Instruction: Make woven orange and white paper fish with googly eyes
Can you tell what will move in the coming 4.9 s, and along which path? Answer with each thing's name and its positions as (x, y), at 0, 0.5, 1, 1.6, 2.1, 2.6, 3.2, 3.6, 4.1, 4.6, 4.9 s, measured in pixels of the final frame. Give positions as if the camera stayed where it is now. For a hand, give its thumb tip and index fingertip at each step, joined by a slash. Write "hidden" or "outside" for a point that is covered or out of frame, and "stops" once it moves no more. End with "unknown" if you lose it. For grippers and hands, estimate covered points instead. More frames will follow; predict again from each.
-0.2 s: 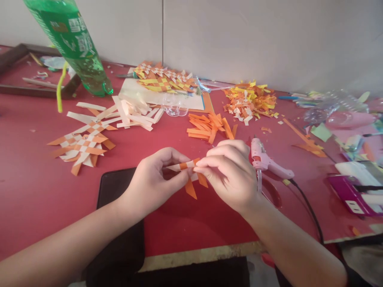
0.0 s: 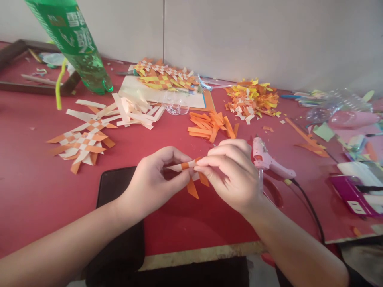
woven orange and white paper fish: (190, 168) (192, 166) (193, 168) (194, 169) (193, 168) (192, 169) (200, 159) (197, 165) (197, 166) (187, 147) (125, 127)
small googly eye: (196, 164) (200, 165) hidden hidden (201, 166) (199, 158) (197, 150) (191, 157) (190, 159) (180, 138) hidden
left hand: (197, 170)/(189, 168) (194, 168)/(188, 168) (191, 169)/(192, 171) (195, 172)/(193, 173) (196, 171)/(192, 171) (198, 172)/(193, 171) (187, 154)/(190, 159) (191, 157)/(190, 161) (191, 159)/(187, 165) (180, 139)/(173, 145) (119, 119)/(115, 123)
right hand: (199, 164)/(200, 167) (197, 169)/(201, 159) (198, 171)/(199, 168) (200, 171)/(199, 169) (197, 175)/(199, 166) (199, 171)/(200, 166) (213, 155)/(211, 162) (209, 162)/(209, 168) (209, 160)/(209, 169) (221, 145)/(216, 146) (269, 154)/(267, 146)

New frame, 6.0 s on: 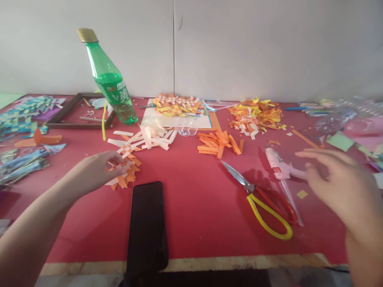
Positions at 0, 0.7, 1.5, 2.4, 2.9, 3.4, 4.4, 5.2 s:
woven orange and white paper fish: (123, 165) (190, 176) (215, 165) (209, 170) (209, 170) (208, 172) (214, 173) (206, 195)
woven orange and white paper fish: hidden (187, 188) (186, 168) (111, 179) stops
woven orange and white paper fish: hidden hidden (115, 161) (110, 158) (110, 158) (117, 154) (175, 176) (186, 159)
woven orange and white paper fish: hidden (139, 165) (139, 165) (139, 165) (139, 165) (139, 165) (179, 183) (191, 161)
woven orange and white paper fish: hidden hidden (209, 168) (204, 174) (204, 175) (203, 177) (208, 179) (203, 201)
small googly eye: hidden hidden hidden (209, 160) (209, 161) (209, 162) hidden (202, 188)
left hand: (129, 164)/(123, 165) (194, 187)/(183, 171) (183, 167)/(180, 166) (119, 158)/(109, 158) (120, 159)/(109, 160) (133, 159)/(126, 165) (174, 171)/(172, 164) (183, 156)/(176, 155)
right hand: (310, 163)/(298, 156) (199, 184)/(198, 171) (222, 163)/(222, 167) (216, 168)/(216, 171) (215, 169)/(216, 173) (215, 169)/(214, 174) (220, 169)/(220, 174) (229, 177)/(229, 173)

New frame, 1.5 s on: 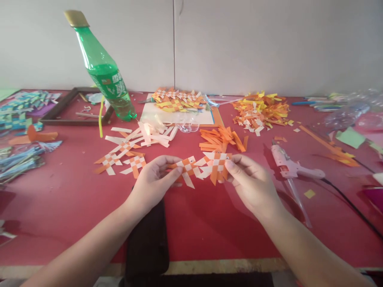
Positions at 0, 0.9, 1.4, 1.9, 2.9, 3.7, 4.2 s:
woven orange and white paper fish: (218, 163) (212, 169) (211, 170) (211, 172) (218, 173) (208, 196) (208, 196)
woven orange and white paper fish: (187, 167) (108, 179) stops
woven orange and white paper fish: (110, 160) (106, 157) (106, 157) (111, 153) (175, 176) (188, 158) (190, 169)
woven orange and white paper fish: (137, 163) (137, 163) (137, 163) (137, 163) (179, 183) (193, 159) (204, 176)
woven orange and white paper fish: (212, 167) (206, 174) (206, 174) (205, 177) (211, 179) (205, 202) (205, 202)
small googly eye: hidden (212, 158) (212, 159) (212, 161) hidden (203, 187) hidden
left hand: (184, 166)/(180, 165) (116, 156)/(106, 156) (118, 157)/(106, 158) (130, 158)/(123, 164) (175, 170)/(172, 163) (184, 155)/(176, 153) (190, 167)/(181, 163)
right hand: (226, 162)/(225, 165) (219, 167)/(219, 170) (219, 168)/(219, 173) (218, 168)/(217, 173) (223, 168)/(223, 173) (232, 177)/(232, 172) (308, 175)/(298, 163)

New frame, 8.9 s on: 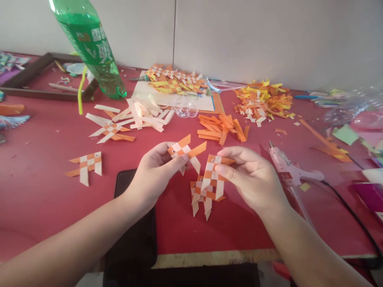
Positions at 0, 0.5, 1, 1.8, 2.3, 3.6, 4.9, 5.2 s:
woven orange and white paper fish: (183, 151) (187, 160) (189, 165) (189, 166) (187, 167) (189, 190) (179, 154) (164, 149)
woven orange and white paper fish: (215, 170) (204, 173) (204, 175) (205, 174) (207, 174) (212, 185) (199, 166) (189, 154)
left hand: (190, 154)/(185, 155) (195, 164)/(194, 163) (201, 174)/(196, 162) (204, 175)/(195, 161) (204, 174)/(197, 163) (194, 181)/(208, 186) (207, 173)/(208, 161) (193, 159)/(193, 155)
right hand: (216, 167)/(218, 154) (207, 173)/(225, 156) (208, 172)/(221, 156) (208, 172)/(218, 156) (208, 174)/(218, 158) (215, 190)/(222, 179) (209, 173)/(218, 151) (283, 155)/(284, 142)

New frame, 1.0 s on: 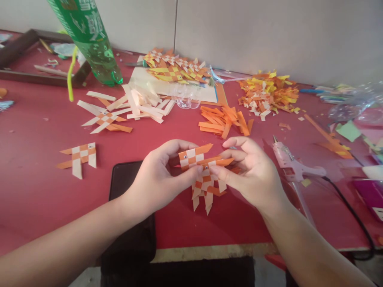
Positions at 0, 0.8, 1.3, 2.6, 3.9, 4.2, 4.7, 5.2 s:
pink hot glue gun: (291, 165) (291, 165) (291, 165) (291, 165) (291, 165) (291, 165) (322, 153) (283, 213)
woven orange and white paper fish: (191, 158) (191, 160) (189, 160) (191, 185) (180, 147) (164, 140) (162, 140) (152, 140)
woven orange and white paper fish: (209, 169) (212, 168) (213, 167) (222, 181) (206, 159) (193, 145) (197, 147) (188, 145)
left hand: (204, 168)/(199, 155) (208, 169)/(198, 155) (207, 168)/(199, 156) (196, 176)/(212, 181) (211, 167)/(212, 154) (196, 152)/(196, 148) (199, 155)/(192, 153) (193, 149)/(187, 154)
right hand: (211, 166)/(225, 149) (211, 166)/(222, 149) (210, 168)/(222, 151) (219, 185)/(229, 173) (212, 167)/(223, 144) (289, 150)/(290, 136) (308, 168)/(311, 149) (251, 192)/(245, 189)

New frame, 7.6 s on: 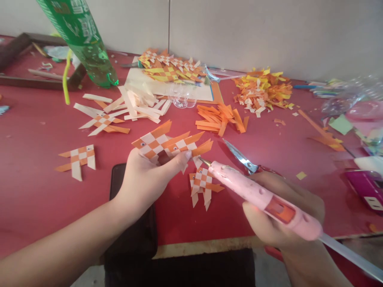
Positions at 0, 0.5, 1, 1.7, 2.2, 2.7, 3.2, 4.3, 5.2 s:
pink hot glue gun: (269, 203) (287, 149) (286, 152) stops
woven orange and white paper fish: (204, 179) (204, 179) (204, 179) (207, 174) (206, 167) (208, 167) (211, 164) (230, 196) (209, 179)
woven orange and white paper fish: (151, 143) (150, 137) (151, 138) (155, 131) (160, 131) (162, 133) (160, 141) (150, 217) (185, 123)
woven orange and white paper fish: (186, 147) (180, 141) (181, 145) (180, 142) (184, 146) (188, 149) (190, 155) (191, 190) (196, 152)
small googly eye: (200, 170) (200, 170) (200, 170) (201, 166) (202, 163) (203, 163) (206, 166) hidden (207, 174)
left hand: (191, 153)/(188, 152) (188, 147)/(179, 154) (192, 150)/(179, 160) (188, 145)/(182, 142) (194, 154)/(187, 144) (202, 160)/(194, 146) (209, 164)/(207, 153) unknown
right hand: (253, 189)/(261, 205) (292, 157)/(291, 148) (225, 173)/(226, 166) (220, 176)/(224, 173) (206, 165)/(215, 160) (208, 162)/(219, 161) (208, 170)/(208, 166) (224, 192)/(221, 189) (212, 170)/(216, 175)

